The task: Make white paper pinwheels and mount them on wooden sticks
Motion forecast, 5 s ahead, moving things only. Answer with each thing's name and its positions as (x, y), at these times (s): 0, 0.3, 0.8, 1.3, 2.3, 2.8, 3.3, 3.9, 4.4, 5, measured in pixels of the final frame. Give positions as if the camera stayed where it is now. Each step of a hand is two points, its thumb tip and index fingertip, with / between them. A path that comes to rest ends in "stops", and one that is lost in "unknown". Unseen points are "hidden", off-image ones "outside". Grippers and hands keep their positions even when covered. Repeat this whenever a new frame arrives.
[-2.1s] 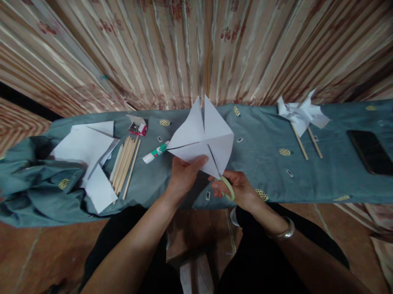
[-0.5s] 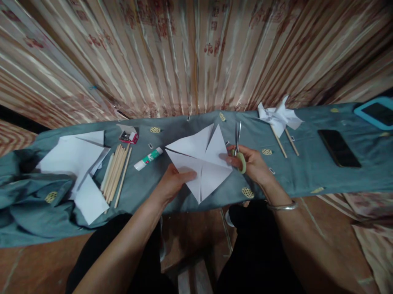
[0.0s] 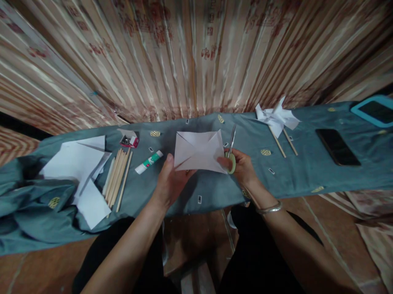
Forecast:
white square paper with diagonal cuts: (198, 152) (194, 150) (177, 140) (180, 138) (183, 139) (183, 140) (182, 141) (188, 143) stops
green-handled scissors: (230, 154) (222, 156) (211, 173) (210, 185) (209, 183) (208, 183) (208, 183) stops
left hand: (177, 152)/(193, 152) (202, 163)/(198, 156) (186, 156)/(180, 149) (186, 154)/(182, 146) (187, 157)/(185, 157) (186, 157)/(185, 155) (186, 156)/(185, 157) (191, 160)/(188, 157) unknown
right hand: (216, 159)/(221, 153) (208, 161)/(214, 156) (201, 180)/(199, 177) (201, 196)/(199, 192) (202, 194)/(200, 191) (200, 196)/(201, 190) stops

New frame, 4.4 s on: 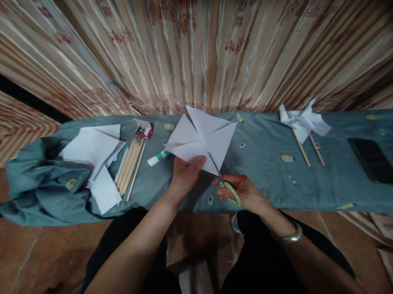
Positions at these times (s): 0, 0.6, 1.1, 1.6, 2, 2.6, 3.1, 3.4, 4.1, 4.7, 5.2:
white square paper with diagonal cuts: (204, 140) (204, 142) (206, 144) (208, 145) (208, 144) (195, 142) (207, 160) (207, 164) stops
green-handled scissors: (222, 181) (223, 180) (224, 180) (225, 180) (225, 180) (228, 186) (253, 161) (244, 160) (241, 164) (244, 162) (244, 162)
green and white glue stick: (161, 156) (161, 156) (161, 156) (161, 156) (161, 156) (161, 156) (161, 156) (161, 156) (161, 156) (186, 164) (215, 160)
white glue stick cap: (152, 161) (152, 161) (152, 161) (152, 161) (152, 161) (152, 161) (152, 161) (152, 161) (152, 161) (174, 170) (174, 170)
right hand: (213, 197)/(214, 187) (213, 195)/(214, 188) (213, 192)/(213, 185) (214, 191)/(215, 188) (214, 191)/(214, 188) (220, 198)/(220, 189) (249, 167)/(257, 161) (247, 165)/(253, 159) (243, 159)/(246, 156) (200, 175)/(200, 164) (217, 153)/(214, 159)

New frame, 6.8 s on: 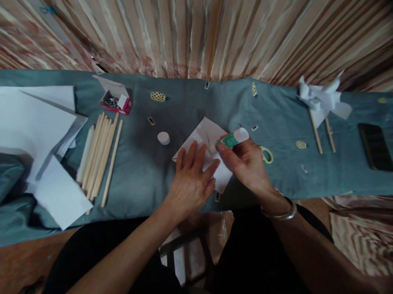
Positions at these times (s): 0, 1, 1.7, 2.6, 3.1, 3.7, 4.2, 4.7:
green and white glue stick: hidden (225, 139) (220, 142) (220, 147) (223, 148) (226, 147) (228, 145) (229, 143)

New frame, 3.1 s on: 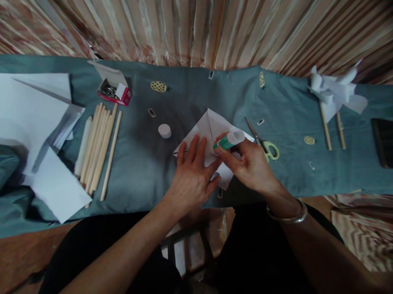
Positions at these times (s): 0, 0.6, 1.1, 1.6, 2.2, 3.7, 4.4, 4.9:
green and white glue stick: (228, 141) (231, 140) (233, 139) (234, 137) (231, 134) (255, 127) (244, 133) (231, 139)
white glue stick cap: (165, 131) (165, 131) (165, 131) (165, 131) (165, 131) (165, 131) (165, 131) (193, 139)
left hand: (219, 178)/(222, 158) (218, 178)/(222, 158) (218, 178)/(222, 158) (218, 178)/(223, 158) (219, 178)/(222, 159) (218, 178)/(222, 159) (165, 137)/(169, 123) (203, 149)/(195, 135)
right hand: (216, 151)/(218, 148) (219, 149)/(220, 145) (219, 147)/(220, 143) (219, 145)/(222, 141) (217, 142)/(219, 139) (247, 126)/(242, 133) (247, 125)/(235, 127) (240, 139)/(233, 134)

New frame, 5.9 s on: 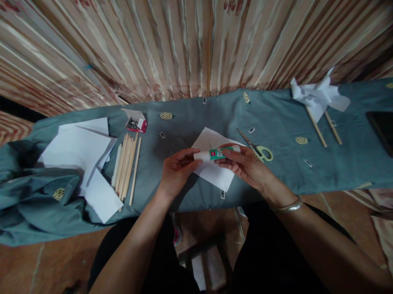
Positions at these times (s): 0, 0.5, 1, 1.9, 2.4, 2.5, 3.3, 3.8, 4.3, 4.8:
white square paper with diagonal cuts: (213, 160) (213, 160) (214, 159) (214, 154) (211, 152) stops
green and white glue stick: (220, 154) (211, 161) (165, 148) stops
white glue stick cap: (200, 156) (194, 165) (153, 157) stops
left hand: (204, 161)/(200, 152) (204, 169)/(201, 159) (159, 156)/(156, 148) (212, 179)/(213, 174) (211, 172)/(212, 172) (210, 171)/(210, 172) (209, 169)/(211, 168) (210, 169)/(211, 168) (209, 169)/(211, 169) (212, 172)/(213, 170)
right hand: (223, 151)/(221, 150) (217, 158)/(213, 157) (228, 173)/(222, 169) (233, 176)/(222, 168) (223, 168)/(222, 168) (222, 168)/(221, 165) (225, 169)/(213, 160) (224, 169)/(209, 158) (220, 167)/(207, 158) (218, 165)/(206, 158)

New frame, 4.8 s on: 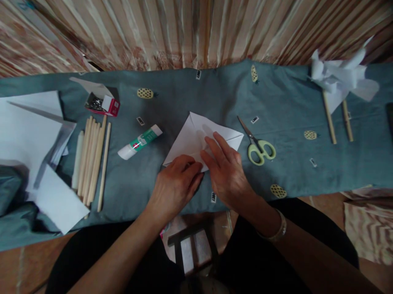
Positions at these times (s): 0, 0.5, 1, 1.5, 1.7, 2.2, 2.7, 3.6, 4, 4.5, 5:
white square paper with diagonal cuts: (201, 146) (202, 147) (204, 151) (202, 156) stops
left hand: (201, 173)/(203, 169) (200, 173)/(201, 170) (184, 167)/(191, 162) (209, 196)/(208, 182) (206, 191)/(208, 183) (198, 192)/(199, 187) (198, 195)/(200, 192) (201, 195)/(209, 186) (201, 194)/(208, 186) stops
right hand: (209, 164)/(195, 154) (221, 161)/(204, 142) (235, 146)/(230, 135) (231, 163)/(229, 149) (231, 164)/(228, 154) (232, 175)/(220, 164) (222, 183)/(217, 183) (213, 173)/(212, 174) (214, 175)/(204, 173) (215, 172)/(201, 171) (213, 172)/(200, 170)

